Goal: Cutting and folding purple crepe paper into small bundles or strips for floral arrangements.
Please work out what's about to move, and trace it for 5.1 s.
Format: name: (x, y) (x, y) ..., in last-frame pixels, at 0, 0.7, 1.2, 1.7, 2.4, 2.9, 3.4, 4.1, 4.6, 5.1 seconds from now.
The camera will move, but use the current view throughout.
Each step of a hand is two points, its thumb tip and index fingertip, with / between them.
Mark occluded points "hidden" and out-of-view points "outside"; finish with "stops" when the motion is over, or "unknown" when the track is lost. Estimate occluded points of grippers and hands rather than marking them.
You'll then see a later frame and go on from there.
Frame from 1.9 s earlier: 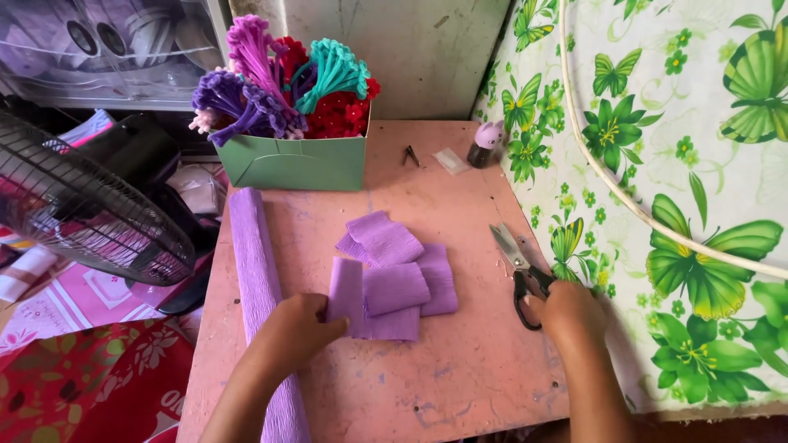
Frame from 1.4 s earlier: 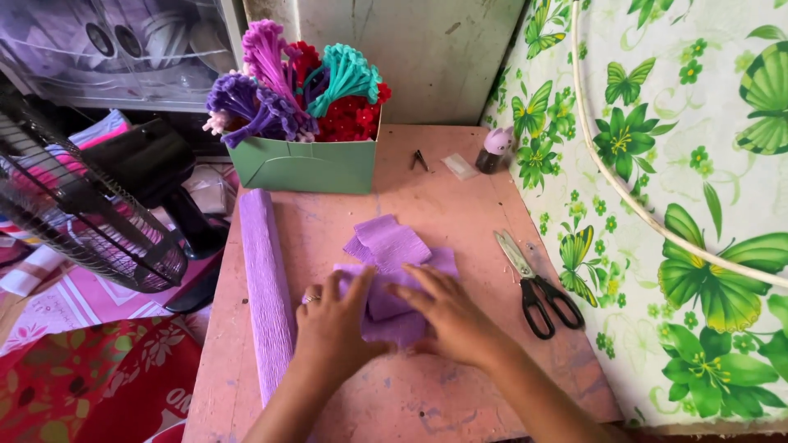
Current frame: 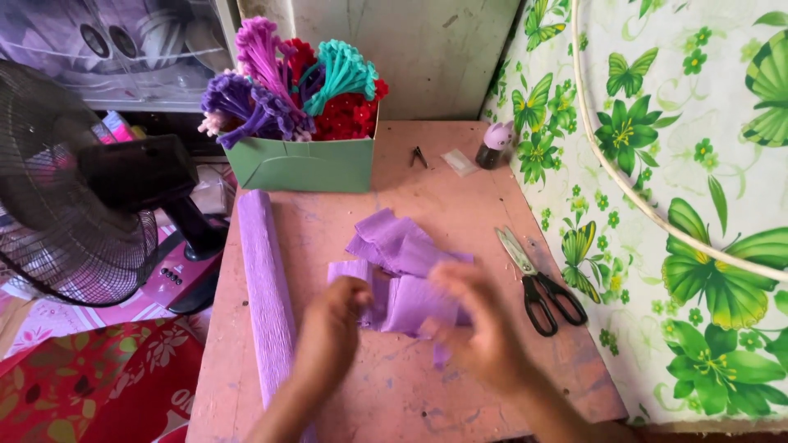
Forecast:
small crumpled purple paper scrap: (440, 353) (521, 192) (509, 177) stops
purple crepe paper strip: (419, 304) (416, 310) (391, 287) (372, 288) (343, 290) (302, 297) (365, 325) (371, 291) (413, 265) (406, 230)
purple crepe paper strip: hidden hidden hidden hidden hidden (452, 288) (496, 325) (517, 310) stops
purple crepe paper strip: (351, 277) (352, 288) (345, 275) (373, 292) (375, 305) (377, 317) stops
left hand: (363, 291)/(369, 302) (375, 312)/(347, 270) (352, 301)/(328, 249) (358, 289)/(363, 270) (298, 307)/(306, 278) (279, 318)/(277, 265) (333, 289)/(324, 261) (320, 273)/(274, 247) (241, 263)/(273, 255) (234, 244)/(251, 233)
right hand: (425, 324)/(436, 276) (498, 212)/(530, 169) (433, 302)/(416, 279) (487, 250)/(478, 240) (399, 285)/(394, 228) (432, 214)/(415, 198) (473, 280)/(460, 268) (414, 345)/(406, 294) (545, 265)/(543, 242) (557, 211)/(579, 189)

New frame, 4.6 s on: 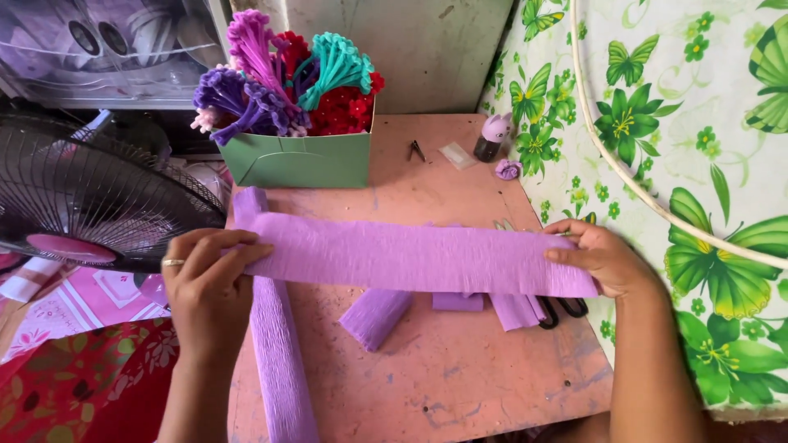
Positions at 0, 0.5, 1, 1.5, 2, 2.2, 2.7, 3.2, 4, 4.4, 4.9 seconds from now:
purple crepe paper strip: (412, 257) (405, 223) (412, 200) (416, 205) (416, 205) (416, 205) (416, 205) hidden hidden hidden hidden
purple crepe paper strip: (442, 255) (442, 255) (442, 255) (440, 248) (439, 282) (440, 279) (435, 290) (420, 206) stops
purple crepe paper strip: (480, 271) (480, 271) (480, 271) (480, 271) (480, 271) (480, 271) (480, 271) (480, 271) (466, 266) (447, 263) (478, 300)
left hand: (238, 259)/(270, 250) (230, 240)/(248, 229) (296, 262)/(287, 222) (376, 295)/(374, 256) (413, 319)/(379, 242) (399, 295)/(395, 293) (374, 295)/(356, 259) (305, 216)/(300, 196) (349, 236)/(347, 216) (442, 316)/(424, 308) (454, 356)/(444, 319)
right hand: (545, 255)/(543, 233) (557, 201)/(579, 178) (518, 206)/(521, 188) (455, 298)/(441, 255) (461, 280)/(456, 263) (466, 272)/(453, 241) (515, 254)/(524, 225) (532, 193)/(548, 178) (483, 277)/(458, 256) (466, 264)/(465, 259) (514, 260)/(504, 250)

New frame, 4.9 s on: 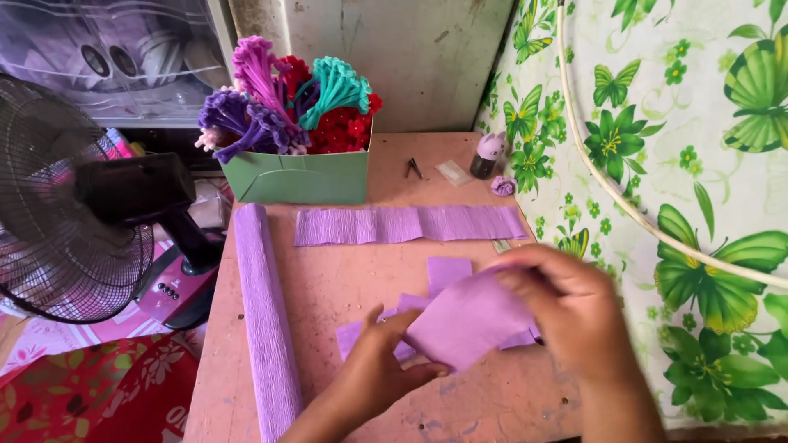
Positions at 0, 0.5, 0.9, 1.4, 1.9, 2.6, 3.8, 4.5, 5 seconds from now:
purple crepe paper strip: (468, 317) (438, 261) (406, 261) (416, 222) (411, 226) (411, 226) (411, 226) (411, 226) hidden
purple crepe paper strip: (449, 277) (449, 277) (449, 277) (449, 277) (449, 277) (425, 286) (428, 364) (394, 281) (407, 228)
left hand: (449, 374)/(438, 337) (303, 305)/(297, 308) (293, 267)/(274, 231) (304, 219)/(313, 206) (314, 223)/(313, 209) (414, 332)/(371, 264) (396, 347)/(406, 359) (228, 266)/(243, 275) (289, 233)/(284, 223)
right hand: (504, 278)/(495, 267) (599, 207)/(606, 192) (540, 230)/(535, 226) (515, 233)/(525, 212) (501, 237)/(496, 214) (463, 282)/(451, 266) (483, 333)/(412, 329) (535, 290)/(527, 279) (527, 209)/(525, 205)

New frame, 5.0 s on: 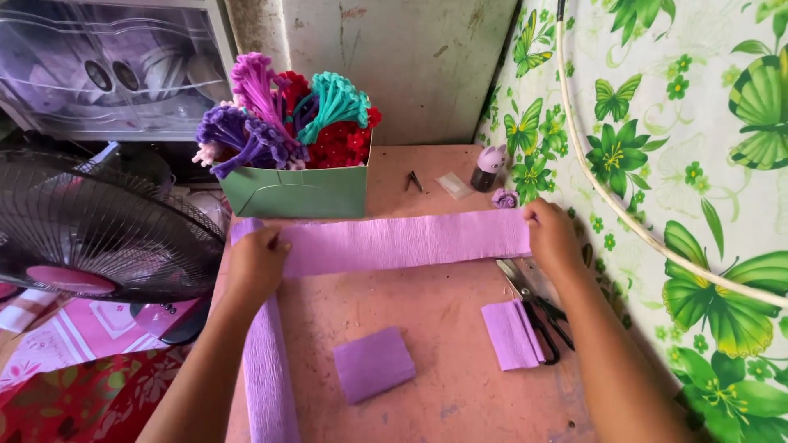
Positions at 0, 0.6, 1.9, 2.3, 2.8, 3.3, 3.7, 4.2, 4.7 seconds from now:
purple crepe paper strip: (512, 335) (512, 335) (412, 324) (407, 311) (381, 332) (411, 288) (411, 247) (413, 236) (411, 235)
left hand: (286, 247)/(282, 236) (300, 242)/(300, 241) (394, 333)/(382, 316) (360, 309)/(348, 312) (393, 329)/(377, 315) (330, 288)/(311, 258) (289, 246)/(297, 238) (304, 234)/(312, 230) (352, 280)/(345, 229)
right hand: (528, 222)/(526, 218) (511, 240)/(508, 215) (459, 300)/(462, 285) (477, 285)/(476, 261) (388, 383)/(411, 304) (509, 256)/(524, 234) (534, 231)/(530, 225) (512, 235)/(512, 232) (452, 267)/(444, 227)

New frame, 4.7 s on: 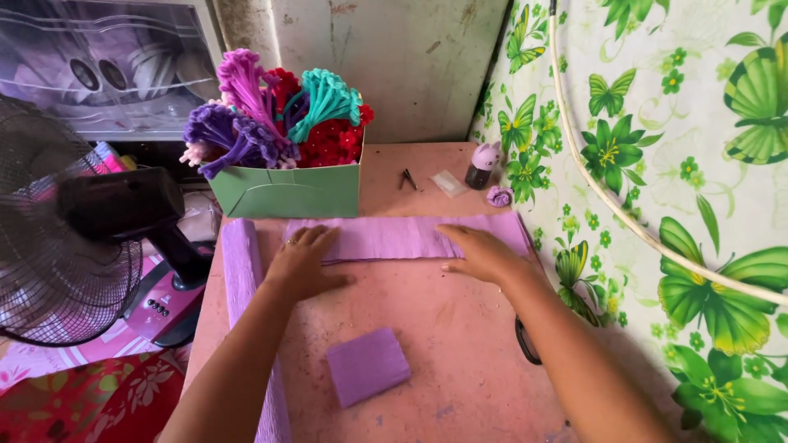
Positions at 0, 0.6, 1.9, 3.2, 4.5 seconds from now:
purple crepe paper strip: (368, 365) (367, 369) (423, 368) (398, 247) (423, 233)
left hand: (345, 284)/(337, 231) (368, 332)/(354, 293) (366, 333)/(338, 320) (284, 246)/(241, 207) (402, 239)/(402, 231)
right hand: (447, 269)/(438, 228) (396, 360)/(405, 353) (503, 283)/(464, 313) (530, 230)/(538, 221) (512, 241)/(519, 240)

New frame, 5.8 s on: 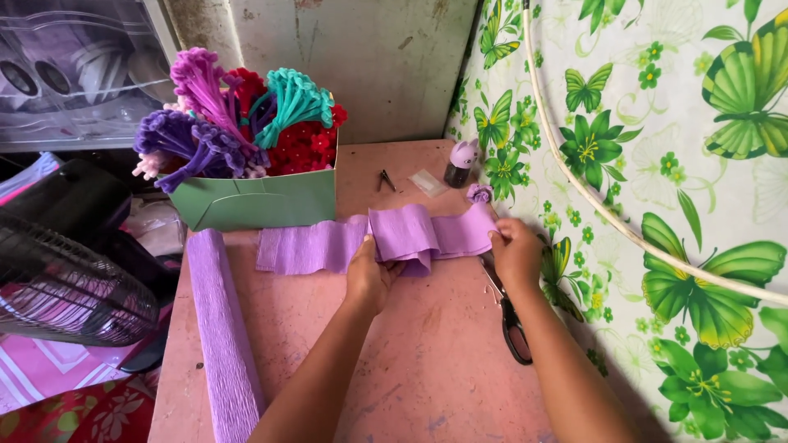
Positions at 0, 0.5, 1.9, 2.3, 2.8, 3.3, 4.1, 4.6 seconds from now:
purple crepe paper strip: (396, 236) (392, 236) (391, 231) (389, 231) (384, 231) (387, 233) (383, 249) (379, 245)
left hand: (367, 236)/(372, 235) (369, 229)/(380, 231) (392, 235)/(383, 237) (393, 234)/(383, 233) (393, 233)/(384, 237) (394, 230)/(392, 237) (404, 281)/(396, 245) (411, 273)/(396, 228)
right hand: (491, 233)/(498, 224) (429, 245)/(430, 230) (448, 234)/(451, 217) (496, 238)/(500, 238) (417, 238)/(419, 235) (476, 231)/(493, 214) (470, 201)/(477, 199) (454, 172)/(468, 150)

